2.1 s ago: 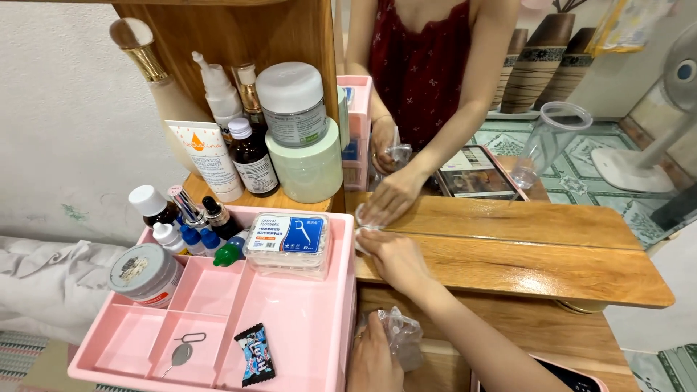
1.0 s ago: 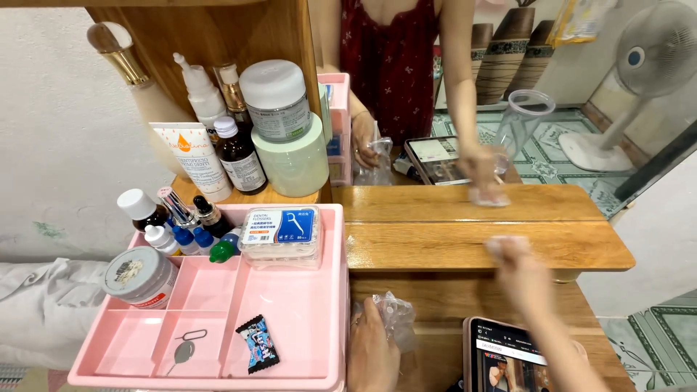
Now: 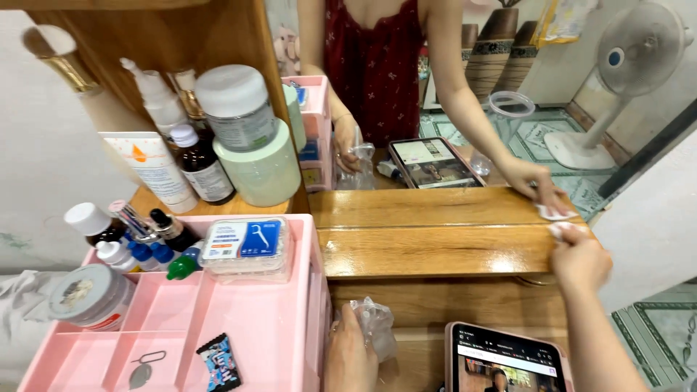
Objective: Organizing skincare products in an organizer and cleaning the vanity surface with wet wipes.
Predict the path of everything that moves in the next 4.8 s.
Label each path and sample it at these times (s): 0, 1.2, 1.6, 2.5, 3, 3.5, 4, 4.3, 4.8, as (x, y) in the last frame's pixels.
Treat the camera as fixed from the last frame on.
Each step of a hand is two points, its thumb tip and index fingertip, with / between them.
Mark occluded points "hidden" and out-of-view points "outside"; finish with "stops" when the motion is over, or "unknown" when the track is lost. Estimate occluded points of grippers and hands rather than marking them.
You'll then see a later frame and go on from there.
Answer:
crumpled white wet wipe: (562, 230) (512, 269) (602, 260) (499, 262) (352, 262) (432, 260) (514, 269) (533, 236) (498, 240)
clear plastic bag with drink and straw: (374, 327) (376, 329) (372, 326) (378, 332) (378, 336) (378, 332) (384, 298) (390, 294) (391, 301)
left hand: (359, 341)/(347, 305) (355, 349)/(346, 311) (354, 346)/(343, 307) (358, 351)/(349, 314) (353, 354)/(347, 322) (359, 350)/(353, 317) (367, 301)/(364, 277) (376, 288)/(372, 268) (379, 295)/(368, 270)
right hand: (562, 240)/(561, 227) (517, 286)/(504, 276) (604, 266)/(613, 255) (500, 283)/(486, 261) (346, 287)/(331, 272) (422, 282)/(413, 263) (535, 269)/(514, 258) (542, 233)/(541, 225) (496, 283)/(495, 269)

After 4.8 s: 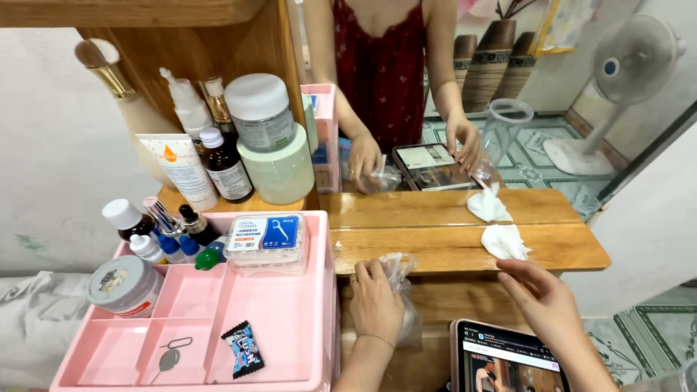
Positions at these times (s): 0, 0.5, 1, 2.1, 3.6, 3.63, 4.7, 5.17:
left hand: (391, 291)/(380, 267) (399, 295)/(371, 260) (414, 310)/(363, 257) (467, 321)/(458, 290) (496, 325)/(485, 292) (499, 325)/(488, 292) (671, 374)/(661, 328) outside/(696, 318)
right hand: (504, 278)/(501, 265) (542, 323)/(534, 307) (565, 316)/(557, 299) (588, 328)/(577, 311) (592, 324)/(578, 305) (594, 325)/(579, 306) outside outside

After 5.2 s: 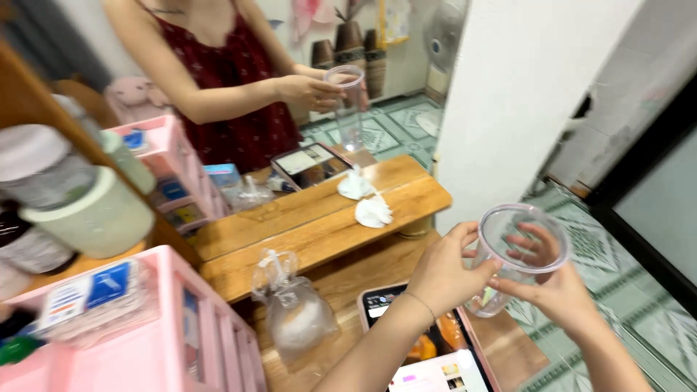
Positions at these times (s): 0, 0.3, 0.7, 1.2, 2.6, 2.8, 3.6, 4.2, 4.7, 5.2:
tall clear plastic cup: (510, 259) (378, 191) (210, 194) (202, 226) (214, 220) stops
blue pack of milk cartons: hidden hidden hidden hidden hidden outside (375, 220) (293, 203) (295, 196) (295, 196)
left hand: (497, 266)/(477, 226) (351, 250)/(329, 224) (284, 316)/(260, 295) (291, 321)/(270, 299) unknown
right hand: (493, 284)/(518, 226) (368, 225)/(386, 148) (197, 220)/(219, 147) (181, 245)/(208, 182) (283, 338)/(283, 318) outside (432, 226)/(424, 194) (327, 204)/(327, 172) (329, 199)/(331, 160) (323, 199)/(333, 162)

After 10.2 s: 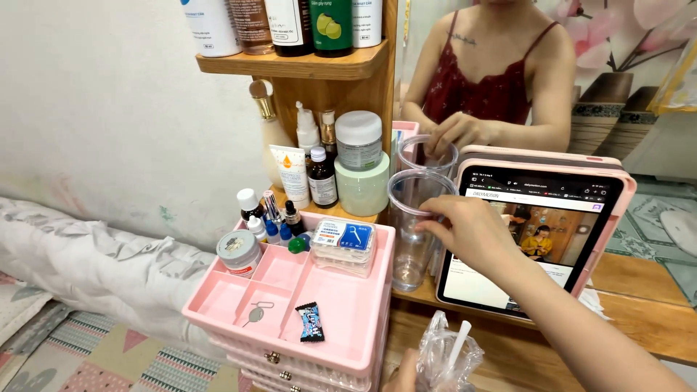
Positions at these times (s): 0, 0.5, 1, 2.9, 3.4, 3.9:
crumpled white wet wipe: (589, 298) (589, 298) (589, 298) outside outside outside
clear plastic bag with drink and straw: hidden hidden (450, 375) (628, 277) (613, 287) (613, 287)
right hand: (419, 228)/(424, 212) (426, 232)/(424, 209) (632, 256)/(621, 245) outside outside outside/(526, 385)

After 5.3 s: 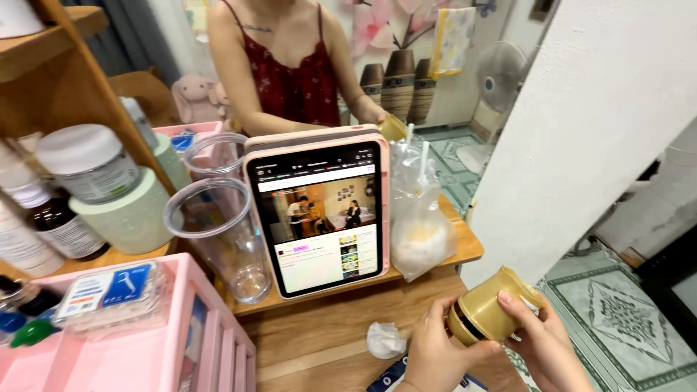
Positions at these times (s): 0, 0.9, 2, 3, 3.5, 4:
small yellow lidded cup: (492, 309) (478, 219) hidden (396, 259) (396, 259) hidden
white and navy wet wipes pack: (408, 379) (427, 372) hidden outside outside outside
left hand: (498, 348)/(458, 301) (427, 373)/(392, 340) outside outside outside outside
right hand: (507, 296)/(507, 287) (459, 224)/(503, 202) (260, 373)/(257, 357) outside outside outside

